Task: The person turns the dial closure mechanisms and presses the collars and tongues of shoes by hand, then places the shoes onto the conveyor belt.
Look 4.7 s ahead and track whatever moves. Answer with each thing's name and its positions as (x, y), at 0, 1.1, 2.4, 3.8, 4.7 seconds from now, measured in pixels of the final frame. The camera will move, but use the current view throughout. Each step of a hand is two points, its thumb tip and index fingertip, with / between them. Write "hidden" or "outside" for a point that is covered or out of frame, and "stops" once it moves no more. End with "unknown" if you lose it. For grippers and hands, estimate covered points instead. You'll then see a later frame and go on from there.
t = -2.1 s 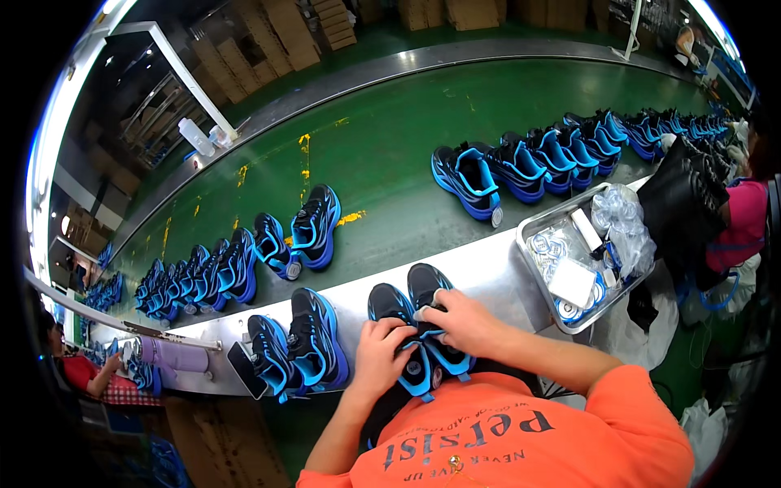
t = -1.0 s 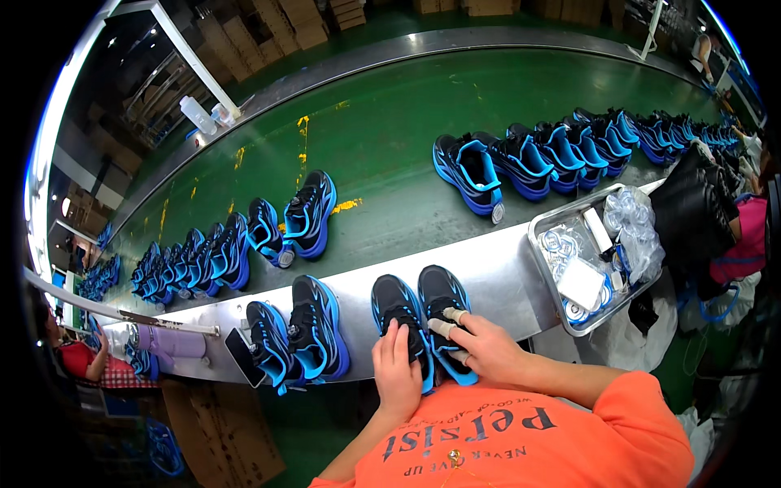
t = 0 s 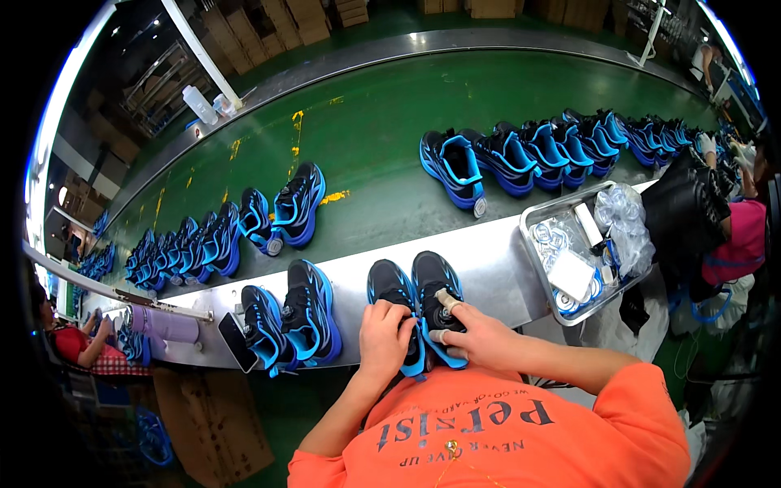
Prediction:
black and blue dial sneaker: (394, 311) (412, 310) (411, 310) (410, 312) (404, 300)
black and blue dial sneaker: (439, 305) (459, 302) (454, 301) stops
left hand: (410, 317)/(407, 313) (429, 325)/(428, 310) (427, 323)/(424, 306) (421, 318)/(417, 302) (466, 307)/(453, 302)
right hand: (450, 347)/(435, 334) (465, 318)/(453, 305) (462, 316)/(451, 302) (455, 316)/(454, 300) (458, 329)/(447, 290)

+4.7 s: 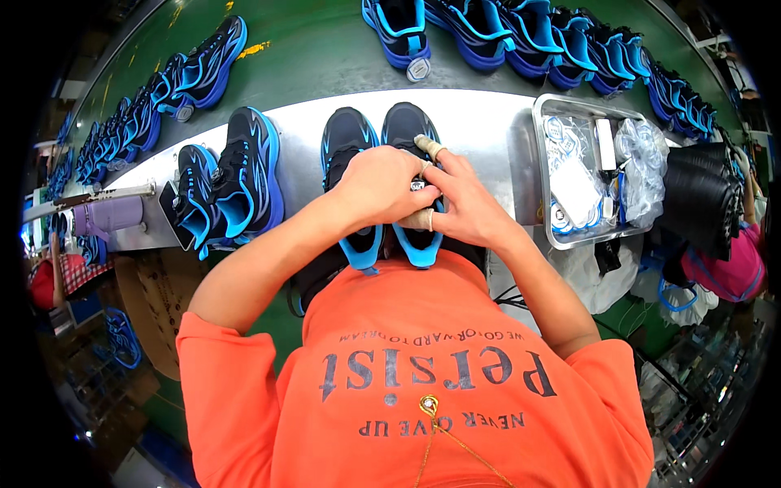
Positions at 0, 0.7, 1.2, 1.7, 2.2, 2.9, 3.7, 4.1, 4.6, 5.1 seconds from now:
black and blue dial sneaker: (350, 165) (350, 165) (351, 183) (346, 175) (346, 175) (346, 175) (358, 190) (356, 191) (358, 187) (352, 191)
left hand: (432, 191)/(416, 179) (416, 206)/(425, 178) (346, 185)/(346, 172) (408, 242)/(416, 241) (414, 215)/(429, 223) (417, 209)/(430, 217) (364, 214)/(370, 187) (358, 204)/(364, 179) (368, 199)/(355, 177) (355, 214)/(358, 192)
right hand: (415, 217)/(410, 162) (416, 219)/(408, 165) (418, 203)/(404, 177) (425, 210)/(404, 176) (412, 207)/(406, 190) (432, 200)/(410, 178) (335, 148)/(331, 112) (337, 147)/(327, 114) (341, 143)/(328, 113) (335, 147)/(319, 122)

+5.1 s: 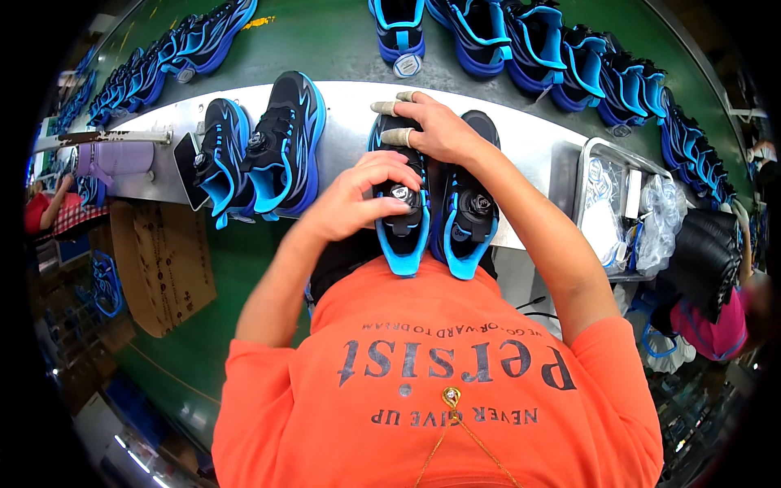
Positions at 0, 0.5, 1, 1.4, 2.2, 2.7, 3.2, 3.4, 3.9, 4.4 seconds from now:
black and blue dial sneaker: (400, 189) (403, 185) (399, 193) (399, 197) (419, 171) outside outside stops
black and blue dial sneaker: (470, 199) (470, 199) (470, 199) (470, 199) (476, 197) (496, 13) (472, 26) stops
black and blue dial sneaker: (398, 29) (398, 29) (398, 29) (398, 29) (398, 29) (398, 29) (344, 10) (352, 6) (424, 183) (423, 195)
black and blue dial sneaker: (473, 37) (473, 37) (473, 37) (473, 37) (436, 17) (531, 25) (514, 35) (542, 44) (489, 189) (482, 203)
black and blue dial sneaker: (533, 48) (533, 48) (533, 48) (533, 48) (533, 48) (604, 46) (595, 57) stops
black and blue dial sneaker: (581, 70) (581, 70) (581, 70) (581, 70) (581, 70) (636, 70) (629, 73) stops
left hand: (403, 214)/(409, 192) (417, 193)/(373, 195) (414, 197)/(385, 191) (391, 213)/(373, 190) (453, 258)/(448, 242) (465, 27)/(445, 32) (346, 41)/(333, 36) (364, 24)/(342, 30) (414, 254)/(404, 223) (419, 205)/(441, 174)
right hand: (388, 138)/(375, 108) (409, 211)/(401, 149) (402, 219)/(395, 159) (418, 206)/(398, 167) (424, 62)/(447, 42) (555, 58)/(569, 50) (520, 76)/(526, 56) (551, 56)/(559, 47) (497, 274)/(502, 227) (491, 219)/(483, 184)

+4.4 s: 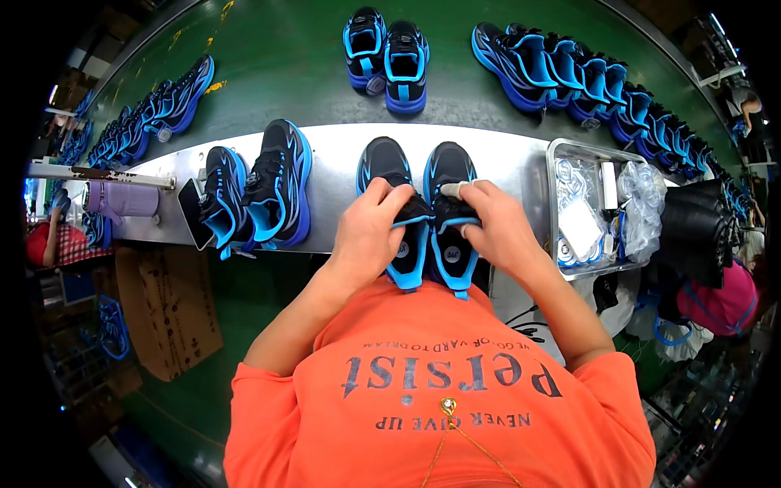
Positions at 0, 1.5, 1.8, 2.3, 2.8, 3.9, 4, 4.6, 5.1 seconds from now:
black and blue dial sneaker: (453, 215) (477, 214) (462, 221) (465, 210) (459, 211) (461, 212) (458, 210) stops
left hand: (396, 225)/(411, 193) (392, 218)/(395, 199) (385, 224)/(390, 203) (394, 222)/(403, 200) (458, 250)/(465, 255) (461, 246)/(470, 251) (457, 243)/(469, 251) (402, 229)/(402, 195) (402, 228)/(407, 192)
right hand: (464, 228)/(451, 197) (443, 230)/(436, 212) (437, 231)/(430, 216) (455, 233)/(453, 212) (460, 233)/(445, 211) (462, 234)/(451, 209) (453, 239)/(447, 214) (458, 197)/(453, 174) (460, 193)/(450, 178)

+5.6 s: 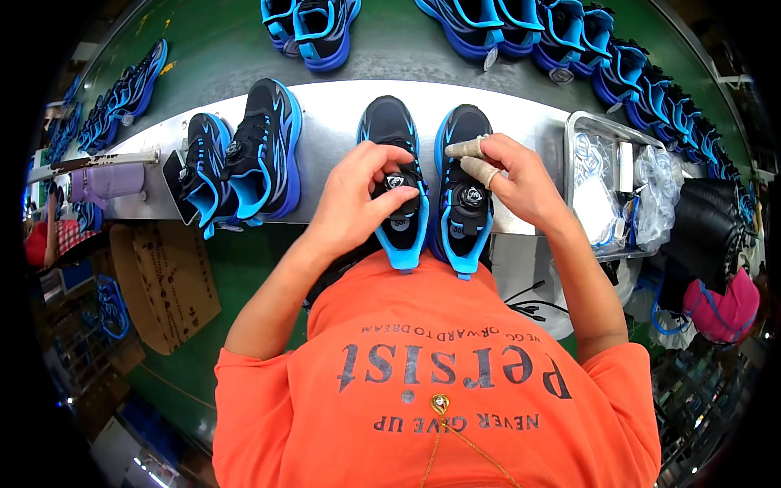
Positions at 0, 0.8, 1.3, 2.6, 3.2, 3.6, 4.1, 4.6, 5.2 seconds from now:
black and blue dial sneaker: (394, 181) (401, 184) (403, 180) (393, 184) (407, 174) (370, 131) (371, 119) outside outside
black and blue dial sneaker: (464, 187) (463, 187) (464, 186) (464, 186) (469, 190) (437, 170) (432, 153) (351, 4) (351, 4)
black and blue dial sneaker: (463, 27) (463, 27) (463, 27) (463, 27) (463, 27) (463, 27) outside (431, 128) (384, 183)
black and blue dial sneaker: (517, 27) (517, 27) (517, 27) (517, 27) (517, 27) (517, 27) (459, 6) (503, 122) (447, 187)
left hand: (405, 195)/(403, 160) (412, 214)/(414, 193) (416, 190)/(382, 183) (393, 233)/(398, 236) (433, 259)/(439, 239) (413, 203)/(401, 203) (397, 178)/(384, 181) (393, 113)/(397, 68) (382, 190)/(399, 158)
right hand: (468, 163)/(464, 154) (466, 162)/(456, 152) (414, 204)/(411, 152) (403, 198)/(388, 171) (468, 200)/(453, 173) (486, 137)/(479, 98) (410, 22)/(427, 8) (451, 201)/(462, 165) (454, 192)/(450, 162)

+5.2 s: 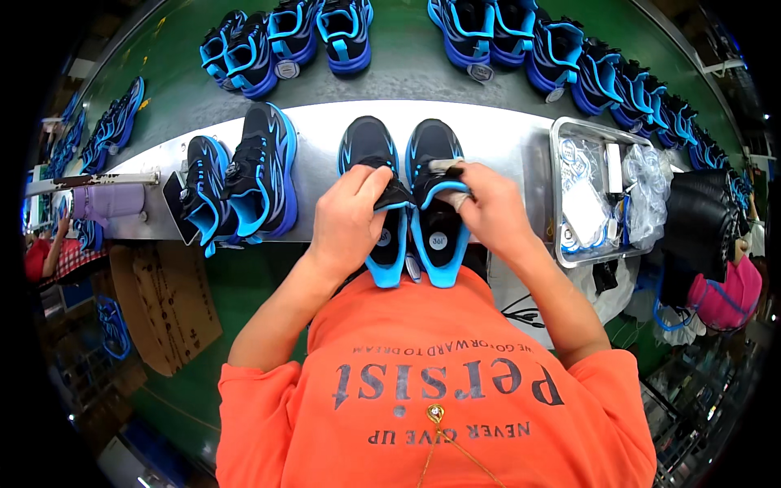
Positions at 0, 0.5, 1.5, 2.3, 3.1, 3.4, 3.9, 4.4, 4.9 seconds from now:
left hand: (374, 206)/(388, 173) (371, 206)/(380, 174) (374, 235)/(391, 205) (379, 206)/(377, 187) (373, 214)/(378, 180) (374, 212)/(381, 177) (372, 211)/(370, 176) outside (351, 406)/(408, 400)
right hand: (444, 203)/(438, 174) (440, 194)/(435, 164) (441, 233)/(422, 202) (436, 212)/(426, 189) (432, 213)/(418, 189) (438, 209)/(422, 184) (427, 215)/(420, 191) stops

